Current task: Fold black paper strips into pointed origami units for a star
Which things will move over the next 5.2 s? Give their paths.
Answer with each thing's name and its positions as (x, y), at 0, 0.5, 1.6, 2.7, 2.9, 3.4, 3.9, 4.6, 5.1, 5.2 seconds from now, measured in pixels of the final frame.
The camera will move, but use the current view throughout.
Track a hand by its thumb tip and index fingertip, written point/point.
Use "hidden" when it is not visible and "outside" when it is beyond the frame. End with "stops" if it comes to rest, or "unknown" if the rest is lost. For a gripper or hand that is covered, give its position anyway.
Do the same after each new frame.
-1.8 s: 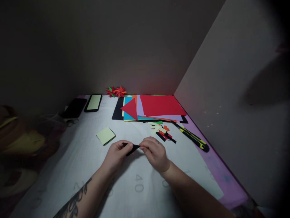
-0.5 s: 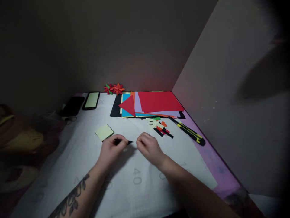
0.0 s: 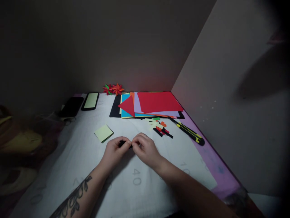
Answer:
folded black origami unit: (127, 144) (126, 139) (131, 141) (132, 137) (132, 135) (134, 136) (133, 143) (128, 139) (130, 138) (130, 138)
left hand: (130, 142)/(131, 146) (123, 137)/(124, 138) (130, 142)/(126, 140) (129, 143)/(130, 141) (129, 141)/(129, 142) (129, 139)/(127, 136) (134, 144)/(131, 141) (125, 136)/(122, 144) (128, 138)/(129, 140) (128, 138)/(128, 136)
right hand: (134, 144)/(133, 148) (138, 138)/(138, 141) (136, 143)/(132, 142) (133, 141)/(134, 141) (133, 139)/(136, 140) (137, 136)/(144, 134) (136, 142)/(140, 138) (134, 143)/(137, 140) (134, 142)/(131, 136) (136, 140)/(133, 137)

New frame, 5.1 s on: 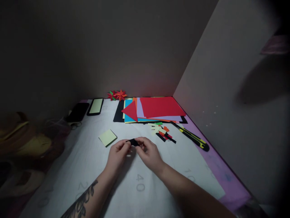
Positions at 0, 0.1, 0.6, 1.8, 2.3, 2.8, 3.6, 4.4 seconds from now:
folded black origami unit: (134, 142) (134, 142) (138, 145) (137, 142) (137, 147) (138, 148) (138, 151) (137, 150)
left hand: (131, 142)/(132, 144) (132, 142)/(131, 140) (135, 147)/(135, 141) (133, 145)/(134, 142) (133, 146)/(135, 143) (134, 147)/(137, 145) (137, 150)/(138, 150) (136, 148)/(135, 150)
right hand: (138, 147)/(135, 141) (139, 144)/(136, 142) (141, 142)/(138, 143) (140, 144)/(141, 142) (140, 145)/(140, 143) (140, 145)/(140, 146) (140, 148)/(141, 151) (140, 148)/(140, 152)

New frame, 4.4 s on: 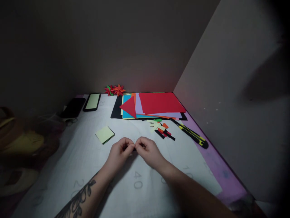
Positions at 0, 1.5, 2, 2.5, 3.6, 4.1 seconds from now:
folded black origami unit: (135, 148) (131, 148) (125, 129) (123, 129) (121, 128) (121, 128)
left hand: (134, 145)/(133, 147) (124, 143)/(128, 134) unknown
right hand: (137, 146)/(137, 150) (135, 143)/(138, 147) (129, 125)/(131, 130) (125, 127)/(123, 127) (115, 142)/(110, 136) (110, 138)/(106, 134)

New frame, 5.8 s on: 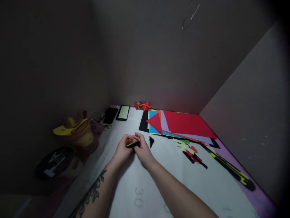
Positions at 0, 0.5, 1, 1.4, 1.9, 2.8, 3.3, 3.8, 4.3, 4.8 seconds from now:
left hand: (134, 148)/(132, 140) (134, 142)/(131, 135) (135, 144)/(131, 134) (134, 145)/(131, 133) (134, 146)/(131, 133) (132, 148)/(129, 132) (132, 143)/(129, 133) (129, 139)/(129, 134) (130, 140)/(129, 134) (131, 141)/(127, 139)
right hand: (135, 146)/(135, 134) (138, 139)/(137, 135) (139, 138)/(138, 139) (138, 137)/(138, 138) (137, 139)/(137, 136) (138, 143)/(136, 144) (147, 134)/(147, 133) (140, 141)/(138, 140) (139, 141)/(135, 139) (140, 136)/(138, 141)

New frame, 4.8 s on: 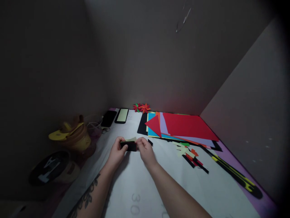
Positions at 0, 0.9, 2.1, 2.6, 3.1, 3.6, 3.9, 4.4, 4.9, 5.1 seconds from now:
left hand: (128, 145)/(125, 142) (128, 145)/(125, 137) stops
right hand: (138, 139)/(136, 144) (137, 142)/(134, 141) (134, 146)/(134, 141) unknown

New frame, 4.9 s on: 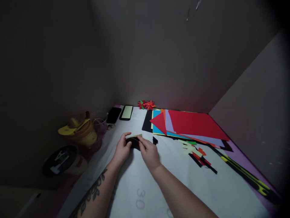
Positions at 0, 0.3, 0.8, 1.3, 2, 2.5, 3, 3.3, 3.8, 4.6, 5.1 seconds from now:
right hand: (141, 143)/(136, 136) (141, 142)/(136, 139) (140, 143)/(135, 143) (146, 138)/(143, 138) (140, 140)/(139, 138) (139, 143)/(136, 141) (138, 142)/(134, 136) (138, 141)/(136, 135) (137, 142)/(136, 136) (139, 141)/(135, 138) (141, 141)/(139, 142)

